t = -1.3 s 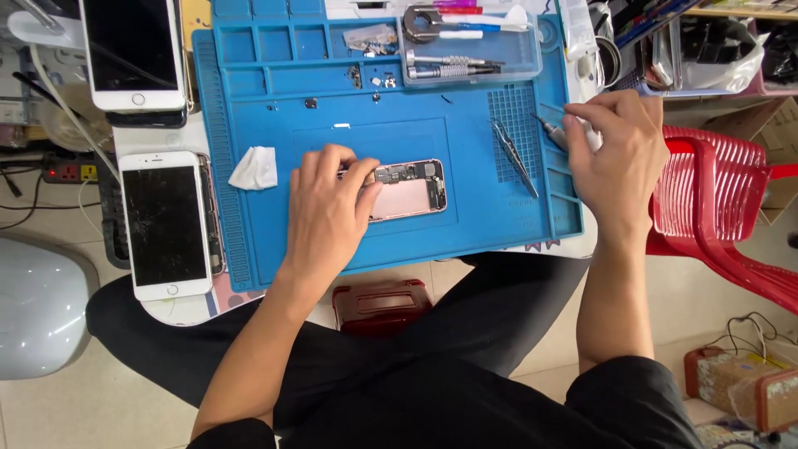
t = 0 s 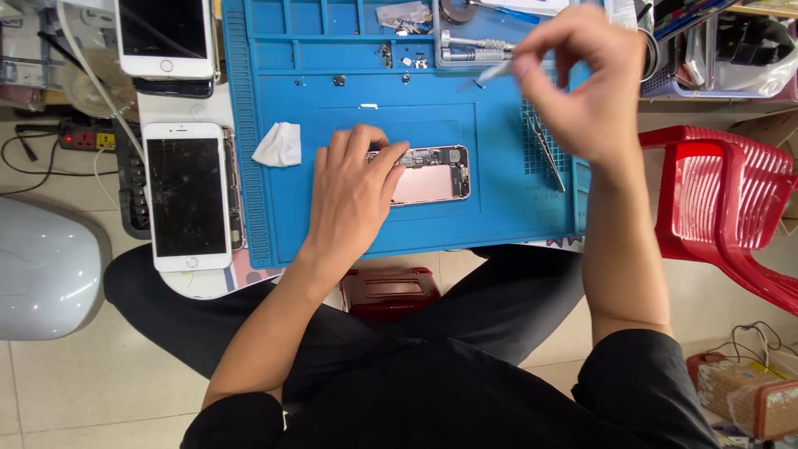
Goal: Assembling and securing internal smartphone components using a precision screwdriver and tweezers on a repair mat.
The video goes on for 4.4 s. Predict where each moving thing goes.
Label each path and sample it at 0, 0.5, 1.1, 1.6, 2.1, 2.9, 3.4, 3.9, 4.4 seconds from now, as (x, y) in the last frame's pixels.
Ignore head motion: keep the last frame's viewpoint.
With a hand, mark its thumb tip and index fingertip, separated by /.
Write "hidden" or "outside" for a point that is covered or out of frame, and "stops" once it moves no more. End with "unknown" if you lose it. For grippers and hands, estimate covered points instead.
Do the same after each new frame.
white precision screwdriver: (496, 70) (448, 128) (425, 141) (417, 145) (399, 144) (404, 150) stops
left hand: (400, 167)/(403, 146) (387, 158)/(393, 147) (385, 159)/(391, 146) (385, 160)/(388, 148) (382, 165)/(386, 153) (391, 157)/(394, 141) (385, 165)/(392, 141) (387, 159)/(392, 139) (388, 162)/(387, 155)
right hand: (522, 52)/(519, 61) (438, 125)/(428, 131) (420, 140)/(413, 145) (404, 143)/(399, 140) (405, 147)/(389, 140) (411, 141)/(402, 143) (415, 143)/(403, 141) (412, 140)/(406, 133) (408, 150)/(395, 126)

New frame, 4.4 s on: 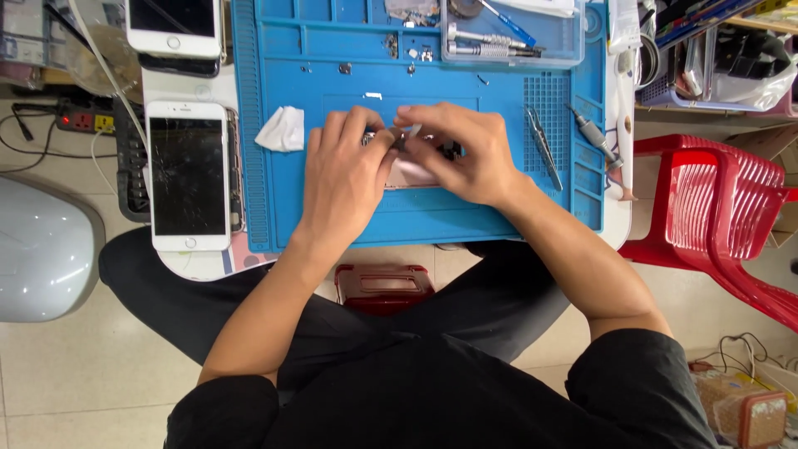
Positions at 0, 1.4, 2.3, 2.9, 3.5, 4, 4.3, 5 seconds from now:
white precision screwdriver: (407, 135) (514, 65) (512, 15) stops
metal tweezers: (544, 147) (544, 147) (544, 147) (533, 119) (497, 121) (468, 146) (466, 131) (466, 129)
left hand: (389, 150)/(389, 143) (409, 152)/(398, 153) (409, 153)/(399, 155) (404, 146)/(402, 151) (401, 146)/(396, 152) (397, 145)/(399, 148) (397, 144)/(403, 149) (407, 148)/(404, 150)
right hand: (410, 137)/(399, 111) (494, 53)/(505, 61) (542, 55)/(550, 58) (527, 117)/(527, 111) (455, 133)/(451, 123) (436, 146)/(432, 142) (442, 132)/(432, 145) (440, 134)/(430, 154)

